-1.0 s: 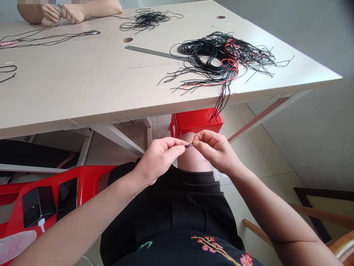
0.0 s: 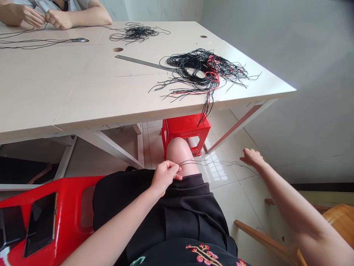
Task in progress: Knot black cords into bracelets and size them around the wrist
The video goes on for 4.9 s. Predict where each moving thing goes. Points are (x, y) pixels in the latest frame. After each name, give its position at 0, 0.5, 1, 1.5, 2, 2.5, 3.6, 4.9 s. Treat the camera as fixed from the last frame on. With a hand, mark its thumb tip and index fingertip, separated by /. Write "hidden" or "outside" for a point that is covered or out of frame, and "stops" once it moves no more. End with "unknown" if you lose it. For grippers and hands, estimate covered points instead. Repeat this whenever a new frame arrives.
thin black bracelet cord: (202, 163) (196, 183) (183, 185) (183, 171) (183, 170) (178, 172) (165, 157) (161, 149)
left hand: (179, 166)/(178, 169) (186, 194)/(185, 196) (182, 184)/(182, 188) (179, 174)/(178, 177) (177, 172)/(174, 174) (177, 172)/(177, 175) (162, 157)/(160, 158) (157, 149)/(155, 150)
right hand: (236, 152)/(238, 154) (207, 209)/(207, 219) (186, 185)/(183, 190) (189, 161)/(190, 160) (192, 177)/(189, 178) (182, 164)/(183, 148) (156, 138)/(163, 125) (151, 132)/(161, 136)

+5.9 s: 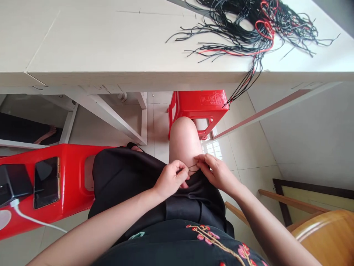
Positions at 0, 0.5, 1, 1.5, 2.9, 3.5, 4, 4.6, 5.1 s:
thin black bracelet cord: (192, 169) (193, 172) (192, 170) (192, 169) (194, 173) (217, 191) (225, 175) (215, 166) (218, 179)
left hand: (189, 168)/(186, 171) (191, 170)/(188, 173) (188, 172)/(188, 172) (190, 170)/(187, 172) (192, 175)/(191, 176) (219, 194)/(212, 192) (228, 176)/(218, 178) (199, 179)/(193, 182) (215, 181)/(208, 181)
right hand: (199, 163)/(193, 161) (199, 173)/(200, 175) (199, 171)/(200, 173) (198, 170)/(196, 170) (199, 172)/(199, 175) (220, 192)/(218, 197) (230, 172)/(225, 177) (241, 144)/(242, 150) (219, 231)/(220, 242)

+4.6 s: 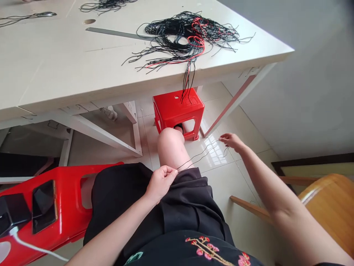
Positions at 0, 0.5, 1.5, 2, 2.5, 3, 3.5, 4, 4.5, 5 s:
thin black bracelet cord: (195, 158) (193, 166) (171, 160) (166, 158) (163, 153) (160, 149) (158, 146) (158, 144) (158, 142) (158, 141)
left hand: (178, 171)/(175, 176) (190, 168)/(186, 171) (172, 159)/(172, 162) (165, 155)/(164, 158) (162, 150)/(159, 153) (159, 147)/(157, 150) (158, 145)/(154, 148) (157, 143)/(154, 146) (158, 142)/(154, 144) (158, 141)/(154, 143)
right hand: (215, 134)/(219, 140) (204, 215)/(209, 227) (169, 148)/(170, 134) (161, 139)/(163, 126) (156, 134)/(160, 120) unknown

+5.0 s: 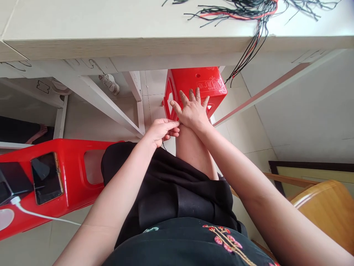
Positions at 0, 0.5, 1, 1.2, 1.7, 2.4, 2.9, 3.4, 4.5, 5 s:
thin black bracelet cord: (180, 123) (180, 123) (181, 121) (180, 121) (178, 122) (177, 127) (177, 125) (177, 123) (194, 128) (196, 126)
left hand: (181, 123)/(176, 125) (180, 122)/(177, 124) (180, 121)/(177, 123) (179, 120)/(177, 123) (176, 118)/(175, 123) (180, 134)/(178, 126) (178, 129)/(176, 123) (173, 124)/(174, 120) (197, 129)/(194, 132) (197, 128)/(195, 130)

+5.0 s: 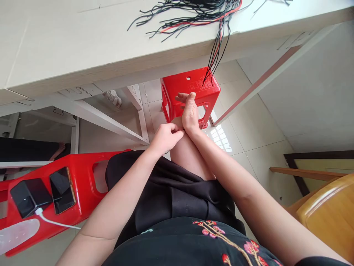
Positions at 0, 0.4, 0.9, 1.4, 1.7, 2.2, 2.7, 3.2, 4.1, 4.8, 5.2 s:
thin black bracelet cord: (183, 131) (175, 136) (177, 134) (178, 135) (177, 139) (169, 138) (161, 151) (159, 156) (163, 168) (168, 139) (166, 136)
left hand: (184, 133)/(183, 135) (178, 126)/(177, 129) (183, 142)/(180, 144) (176, 137)/(175, 141) (175, 137)/(170, 140) (164, 137)/(159, 141) (155, 136)/(152, 142) (151, 135)/(148, 143) (149, 136)/(147, 142) (159, 141)/(157, 144) (159, 137)/(159, 141)
right hand: (194, 92)/(176, 96) (180, 131)/(183, 134) (176, 136)/(179, 141) (182, 134)/(181, 137) (187, 135)/(192, 141) (206, 141)/(207, 128) (169, 155)/(163, 154) (170, 161)/(167, 165) (172, 169)/(169, 167) (158, 173)/(166, 161) (159, 166)/(164, 166)

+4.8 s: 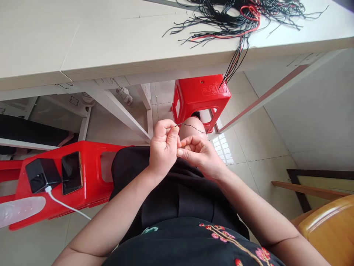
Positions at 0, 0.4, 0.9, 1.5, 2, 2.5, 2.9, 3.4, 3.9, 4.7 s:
thin black bracelet cord: (187, 127) (186, 124) (187, 141) (186, 137) (180, 139) (181, 147) (183, 148) (186, 147) (197, 142) (214, 150)
left hand: (179, 127)/(176, 130) (179, 124)/(177, 129) (187, 147)/(186, 147) (187, 140)/(184, 147) (182, 138)/(173, 146) (181, 145)/(173, 152) (179, 145)/(181, 150) (188, 149)/(183, 152) (189, 144)/(185, 149) (209, 152)/(206, 154)
right hand: (176, 154)/(181, 148) (177, 149)/(179, 151) (189, 139)/(191, 144) (186, 138)/(190, 145) (181, 140)/(184, 138) (185, 144)/(191, 152) (187, 141)/(192, 150) (188, 139)/(195, 148) (210, 138)/(210, 143) (180, 200)/(179, 201)

